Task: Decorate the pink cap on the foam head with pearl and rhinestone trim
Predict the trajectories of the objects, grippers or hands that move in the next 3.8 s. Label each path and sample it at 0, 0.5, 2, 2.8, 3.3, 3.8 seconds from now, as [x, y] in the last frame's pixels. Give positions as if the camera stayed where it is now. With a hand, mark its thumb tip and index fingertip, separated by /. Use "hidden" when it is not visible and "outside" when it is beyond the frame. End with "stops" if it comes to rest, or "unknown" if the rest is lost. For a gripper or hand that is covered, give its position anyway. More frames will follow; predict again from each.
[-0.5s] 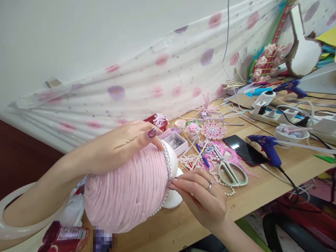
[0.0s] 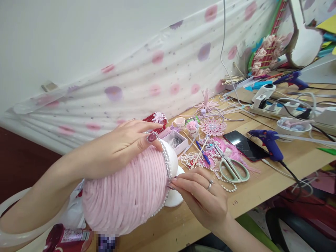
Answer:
blue hot glue gun: [268, 141] [268, 141] [268, 141] [263, 139] hidden [200, 240]
left hand: [155, 137]/[162, 149] [157, 145]/[166, 153] [155, 133]/[162, 135] [158, 139]/[163, 141] [159, 140]/[161, 144] [160, 143]/[159, 148]
right hand: [178, 181]/[171, 185] [178, 183]/[171, 186] [183, 184]/[177, 185] [255, 138]/[263, 145] [203, 237]/[206, 233] [189, 211]/[195, 214]

